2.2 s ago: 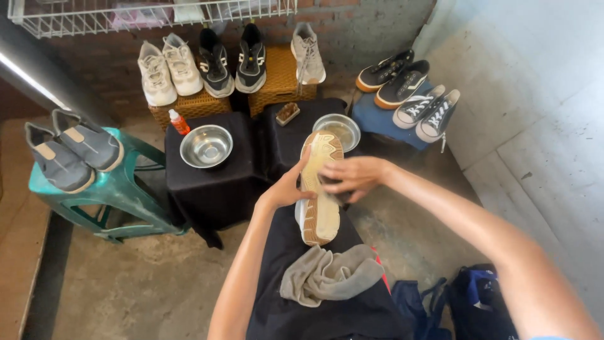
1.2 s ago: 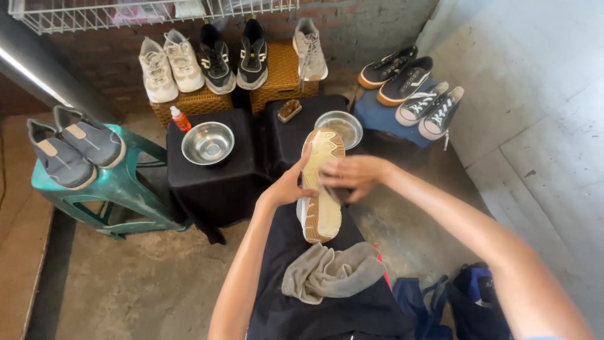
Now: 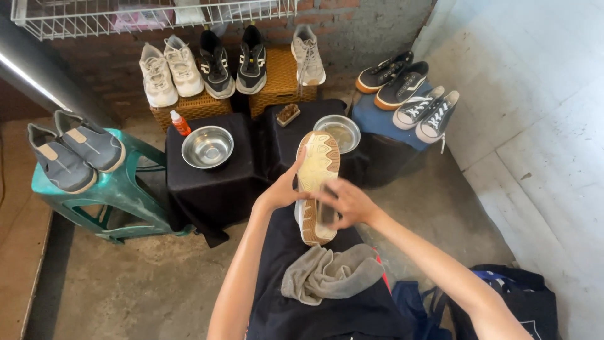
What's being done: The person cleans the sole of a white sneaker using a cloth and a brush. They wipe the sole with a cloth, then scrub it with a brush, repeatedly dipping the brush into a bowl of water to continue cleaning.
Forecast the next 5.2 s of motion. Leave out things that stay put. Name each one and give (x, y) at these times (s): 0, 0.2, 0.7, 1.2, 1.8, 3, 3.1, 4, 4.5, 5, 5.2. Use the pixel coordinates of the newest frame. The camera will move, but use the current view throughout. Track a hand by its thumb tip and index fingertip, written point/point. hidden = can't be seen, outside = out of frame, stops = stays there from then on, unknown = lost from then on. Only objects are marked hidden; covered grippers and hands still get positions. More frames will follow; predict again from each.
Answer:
dark-backed scrubbing brush: (327, 208) (343, 167) (325, 191) (341, 151) (327, 152) (314, 165) (324, 130) (317, 167) (328, 129) (315, 147) (320, 136)
right hand: (321, 228)/(311, 193) (327, 178)/(344, 146) (318, 215)/(310, 181) (325, 159)/(343, 133) (311, 168)/(314, 134) (310, 187)/(295, 148) (310, 143)/(316, 109) (311, 186)/(297, 149) (313, 139)/(329, 107) (306, 169)/(299, 127) (307, 149)/(314, 112)

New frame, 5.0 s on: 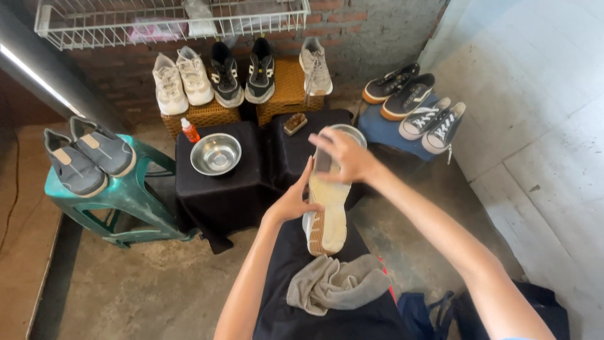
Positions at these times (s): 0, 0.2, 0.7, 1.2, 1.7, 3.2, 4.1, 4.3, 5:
dark-backed scrubbing brush: (323, 157) (328, 145) (329, 145) (319, 165) (337, 141) (323, 162) (332, 214) (330, 191) (343, 185)
left hand: (326, 210)/(311, 153) (326, 208)/(314, 153) (326, 208)/(313, 154) (325, 207)/(312, 154) (326, 210)/(313, 155) (326, 211)/(312, 157) (319, 179)/(309, 148) (318, 176)/(309, 148) (320, 174)/(314, 144)
right hand: (314, 178)/(307, 137) (315, 158)/(323, 122) (318, 159)/(321, 124) (306, 183)/(307, 144) (324, 146)/(338, 118) (311, 184)/(310, 143) (327, 233)/(315, 198) (323, 202)/(330, 171) (326, 203)/(335, 169)

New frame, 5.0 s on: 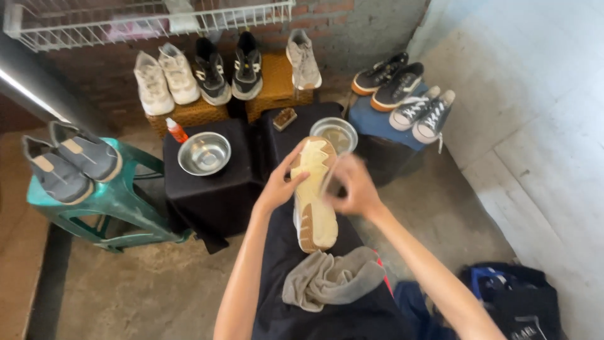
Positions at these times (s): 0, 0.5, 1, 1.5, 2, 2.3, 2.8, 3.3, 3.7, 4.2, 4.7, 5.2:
dark-backed scrubbing brush: (334, 180) (337, 177) (344, 166) (345, 161) (344, 158) (327, 170) (317, 172) (314, 161) (337, 138) (325, 140) (318, 166) (330, 142)
left hand: (310, 171)/(303, 140) (312, 173)/(303, 142) (313, 173)/(303, 142) (313, 172)/(305, 142) (313, 172)/(307, 144) (311, 175)/(305, 146) (306, 182)/(305, 146) (310, 181)/(307, 144) stops
right hand: (318, 200)/(325, 165) (322, 194)/(338, 159) (325, 174)/(355, 147) (327, 168)/(362, 143) (328, 162)/(358, 139) (307, 178)/(326, 147) (298, 189)/(312, 151) (297, 175)/(309, 137) (321, 145)/(343, 121) (309, 146)/(323, 120) (304, 185)/(304, 145) (310, 152)/(324, 123)

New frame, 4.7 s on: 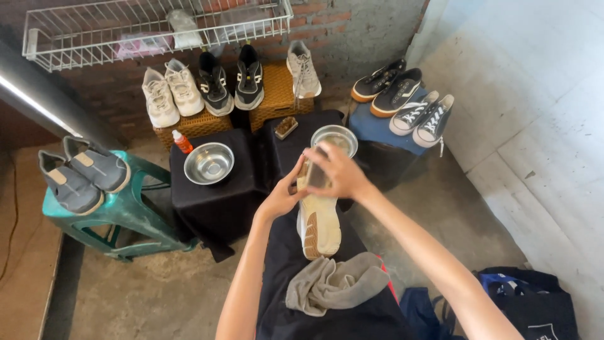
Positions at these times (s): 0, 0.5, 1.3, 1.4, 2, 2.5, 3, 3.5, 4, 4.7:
dark-backed scrubbing brush: (316, 171) (328, 147) (332, 142) (320, 155) (345, 143) (339, 133) (341, 131) (344, 125) (342, 137) (340, 157)
right hand: (304, 190)/(302, 151) (309, 158)/(321, 129) (319, 148)/(335, 122) (307, 160)/(319, 133) (330, 152)/(350, 130) (326, 137)/(349, 120) (326, 133)/(353, 115) (331, 129)/(357, 110) (327, 144)/(352, 123) (321, 170)/(341, 138)

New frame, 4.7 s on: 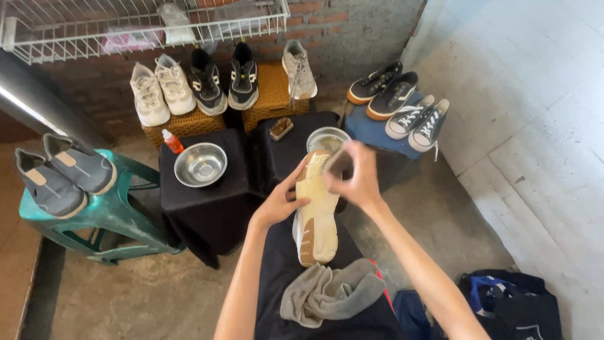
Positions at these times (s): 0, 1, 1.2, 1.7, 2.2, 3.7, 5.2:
dark-backed scrubbing brush: (338, 163) (338, 150) (329, 155) (331, 146) (328, 144) (320, 159) (325, 148)
right hand: (318, 177)/(339, 144) (323, 158)/(350, 128) (301, 168)/(322, 130) (315, 155)/(335, 127) (315, 155)/(329, 127) (305, 171)/(312, 139) (315, 160)/(323, 133)

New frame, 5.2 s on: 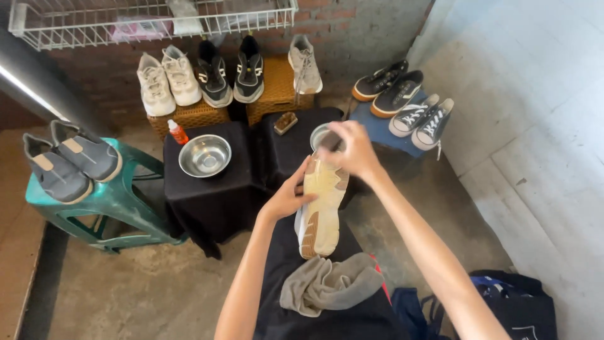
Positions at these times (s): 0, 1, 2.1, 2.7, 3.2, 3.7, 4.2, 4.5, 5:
dark-backed scrubbing brush: (329, 142) (327, 157) (319, 171) (316, 171) (331, 159) (321, 167) (308, 183) (320, 172) (325, 166)
right hand: (319, 153)/(328, 127) (311, 171)/(319, 141) (300, 177)/(314, 150) (297, 185)/(309, 152) (315, 164)/(345, 138) (304, 171)/(324, 152) (288, 195)/(306, 159) (298, 182)/(314, 154) (305, 169)/(318, 148)

